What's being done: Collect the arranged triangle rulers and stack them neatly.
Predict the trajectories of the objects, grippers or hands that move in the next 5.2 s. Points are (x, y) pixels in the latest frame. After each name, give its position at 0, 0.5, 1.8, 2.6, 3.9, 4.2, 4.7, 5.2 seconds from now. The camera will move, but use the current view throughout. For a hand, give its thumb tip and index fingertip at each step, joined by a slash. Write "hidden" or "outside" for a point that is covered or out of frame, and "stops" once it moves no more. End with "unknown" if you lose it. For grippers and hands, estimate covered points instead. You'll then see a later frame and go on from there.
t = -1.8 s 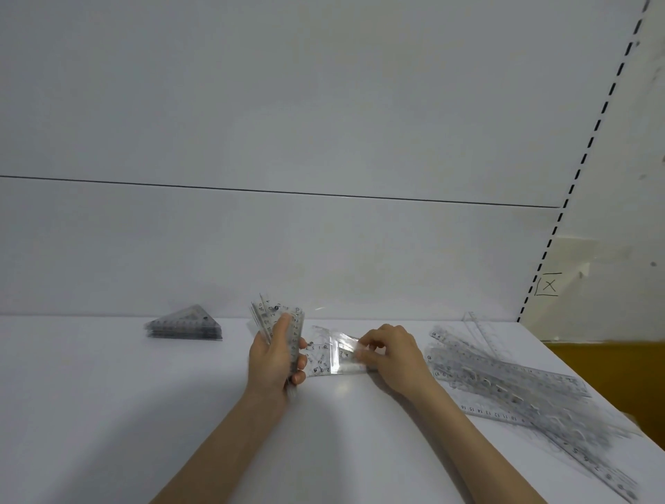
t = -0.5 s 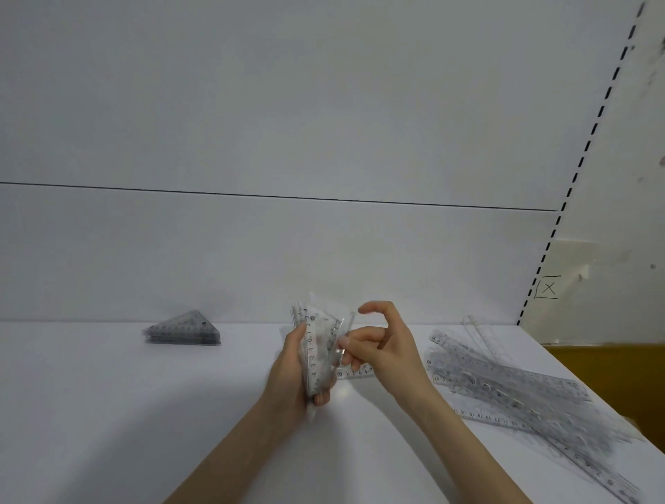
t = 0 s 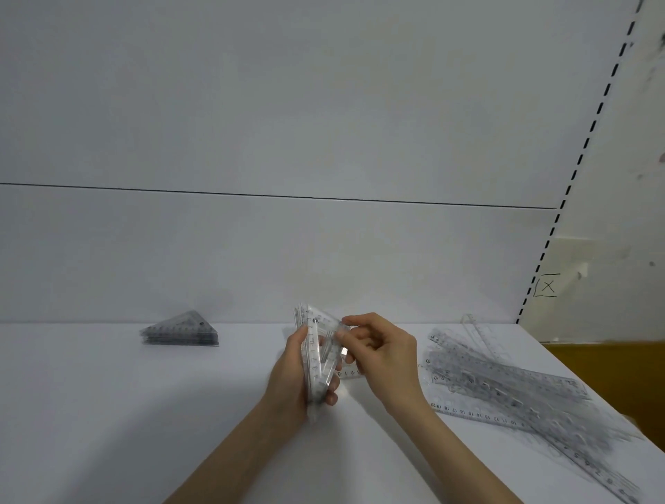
stack of clear triangle rulers: (314, 351) (315, 351) (292, 342) (306, 338) (281, 337) (296, 337) (300, 339) (328, 350)
clear triangle ruler: (347, 371) (347, 371) (328, 328) (321, 337) hidden hidden hidden hidden
clear triangle ruler: hidden hidden hidden hidden (323, 329) (307, 337) (304, 336) (332, 348)
left hand: (309, 326)/(336, 345) (309, 327)/(335, 353) (280, 311)/(314, 328) (319, 331)/(324, 331) (268, 313)/(300, 326) (283, 309)/(323, 324) (285, 310)/(325, 326) (315, 314)/(348, 361)
right hand: (338, 335)/(341, 325) (343, 328)/(348, 341) (338, 348)/(338, 349) (316, 359)/(322, 370) (345, 351)/(352, 357) (317, 376)/(326, 372) (303, 374)/(303, 362) (334, 331)/(329, 308)

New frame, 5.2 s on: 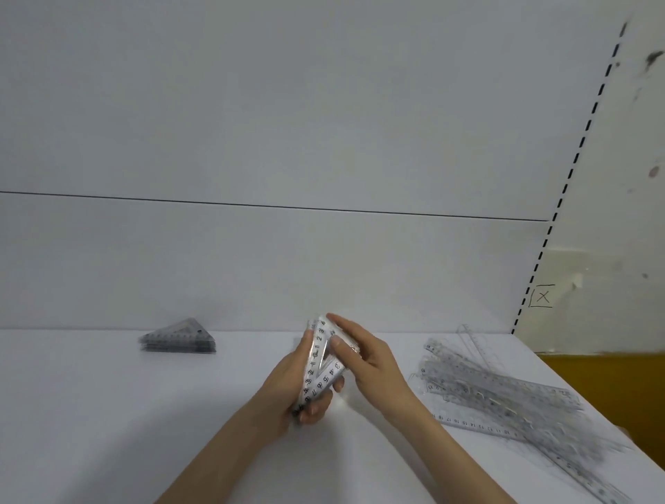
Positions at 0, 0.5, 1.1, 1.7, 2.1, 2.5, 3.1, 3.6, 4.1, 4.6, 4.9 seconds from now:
stack of clear triangle rulers: (323, 358) (284, 345) (268, 343) (279, 342) (277, 344) (267, 341) (265, 342) (275, 341) (270, 340) (274, 338) (263, 342)
clear triangle ruler: hidden (331, 359) (320, 350) (287, 344) (280, 342) hidden hidden hidden hidden hidden hidden
clear triangle ruler: hidden hidden hidden hidden hidden (318, 349) (316, 347) (291, 339) (283, 332) (280, 336) hidden
left hand: (311, 323)/(343, 370) (268, 313)/(309, 335) (248, 316)/(287, 329) (265, 315)/(300, 338) (263, 319)/(297, 343) (247, 319)/(283, 332) (247, 319)/(281, 332) (255, 317)/(295, 330) (253, 314)/(292, 336) (274, 320)/(293, 341) (265, 325)/(275, 339)
right hand: (330, 339)/(325, 317) (348, 318)/(343, 313) (343, 355)/(344, 353) (294, 353)/(297, 365) (290, 355)/(295, 366) (324, 364)/(346, 360) (331, 357)/(339, 349) (292, 348)/(293, 354) (290, 346)/(288, 362) (280, 349)/(295, 370) (333, 338)/(332, 342)

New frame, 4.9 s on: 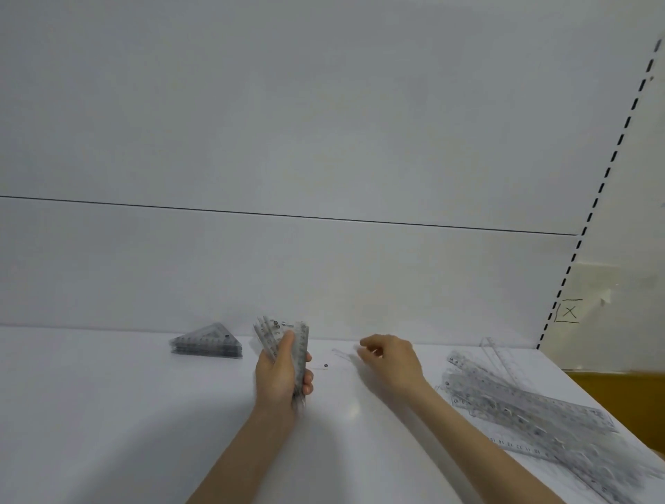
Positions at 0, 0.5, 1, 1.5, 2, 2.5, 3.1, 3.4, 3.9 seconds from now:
stack of clear triangle rulers: (290, 349) (292, 347) (292, 349) (301, 351) (296, 379) (267, 433) (259, 461) (273, 441) (285, 373)
clear triangle ruler: (339, 361) (336, 365) (332, 377) (325, 451) (325, 493) outside outside (322, 474) (293, 361)
left hand: (292, 332)/(302, 346) (294, 331)/(303, 346) (293, 330)/(302, 342) (302, 332)/(309, 343) (298, 358)/(311, 372) (266, 409)/(286, 424) (258, 435)/(280, 448) (271, 407)/(299, 425) (316, 381)/(310, 368)
right hand: (357, 348)/(356, 352) (345, 371)/(349, 361) (346, 382)/(352, 380) (340, 452)/(355, 447) (328, 498)/(342, 474) outside outside (343, 432)/(350, 440) (301, 344)/(320, 334)

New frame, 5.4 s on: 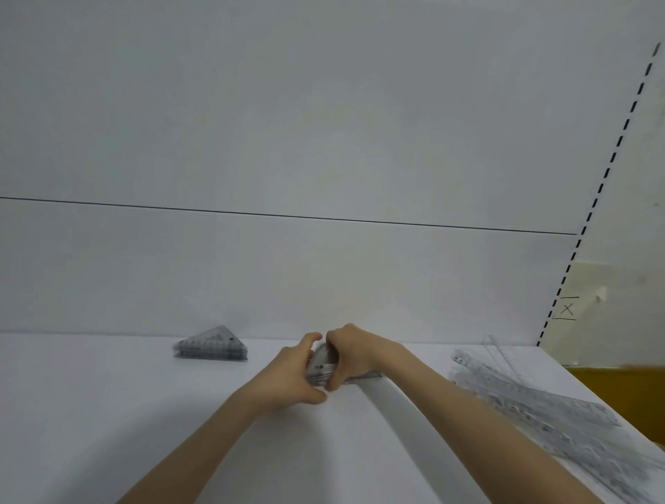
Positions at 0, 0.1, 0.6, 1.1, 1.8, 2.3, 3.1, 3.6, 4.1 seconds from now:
left hand: (329, 395)/(326, 333) (327, 389)/(326, 335) (320, 388)/(325, 339) (322, 385)/(327, 338) (307, 396)/(296, 389) (297, 386)/(292, 384) (319, 387)/(315, 376) (321, 388)/(312, 374) (299, 386)/(301, 378)
right hand: (328, 388)/(333, 364) (329, 388)/(333, 367) (331, 392)/(337, 367) (356, 386)/(364, 373) (389, 390)/(397, 382) (390, 384)/(399, 386) (338, 391)/(347, 370) (332, 387)/(347, 370) (334, 387)/(342, 365)

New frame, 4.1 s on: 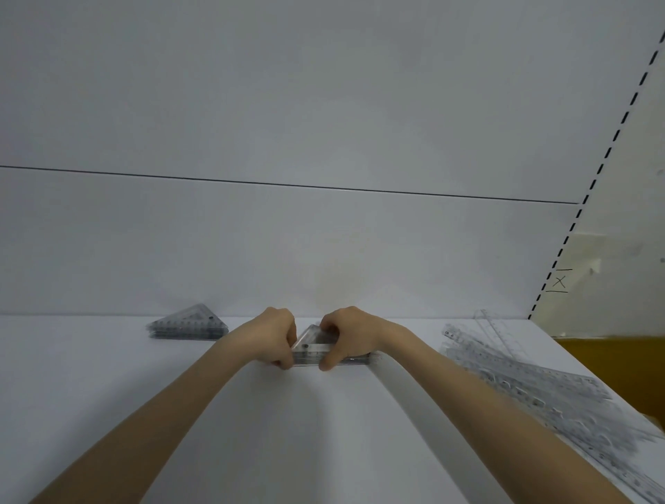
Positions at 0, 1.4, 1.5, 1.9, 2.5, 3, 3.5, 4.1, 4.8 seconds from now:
stack of clear triangle rulers: (321, 349) (324, 350) (324, 350) (324, 350) (324, 349) (323, 350) (318, 349) (325, 349) (321, 335)
left hand: (284, 366)/(287, 357) (286, 367)/(281, 360) (285, 367)/(279, 361) (285, 366)/(279, 363) (279, 367)/(276, 366) (301, 373)/(287, 357) (301, 366)/(294, 352) (277, 367)/(276, 364) (275, 350)/(277, 342)
right hand: (321, 366)/(329, 343) (365, 365)/(369, 358) (366, 363)/(372, 358) (368, 364)/(375, 359) (380, 362)/(386, 363) (341, 374)/(356, 355) (324, 365)/(334, 347) (373, 367)/(373, 357) (366, 351)/(373, 345)

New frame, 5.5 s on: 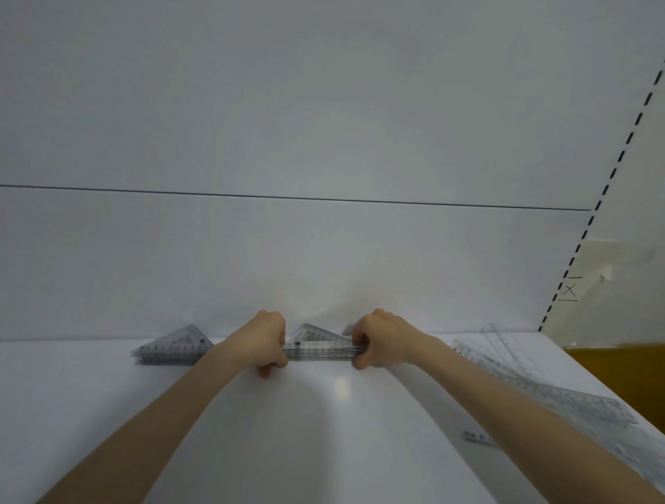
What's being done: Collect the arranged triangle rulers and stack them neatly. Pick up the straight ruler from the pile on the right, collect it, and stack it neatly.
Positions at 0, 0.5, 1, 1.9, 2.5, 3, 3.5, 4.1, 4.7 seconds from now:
clear straight ruler: hidden hidden hidden hidden hidden hidden hidden (580, 400) (553, 392)
left hand: (271, 360)/(271, 354) (278, 364)/(273, 358) (279, 364)/(274, 358) (278, 364)/(271, 361) (281, 341)/(284, 326) (347, 358)/(354, 327) (483, 385)/(485, 355) (511, 377)/(516, 363) (509, 387)/(516, 377)
right hand: (363, 362)/(368, 355) (367, 360)/(371, 357) (365, 358)/(370, 355) (364, 357)/(381, 356) (358, 343)/(348, 311) (388, 370)/(370, 328) (536, 405)/(504, 352) (605, 395)/(575, 388) (571, 415)/(558, 395)

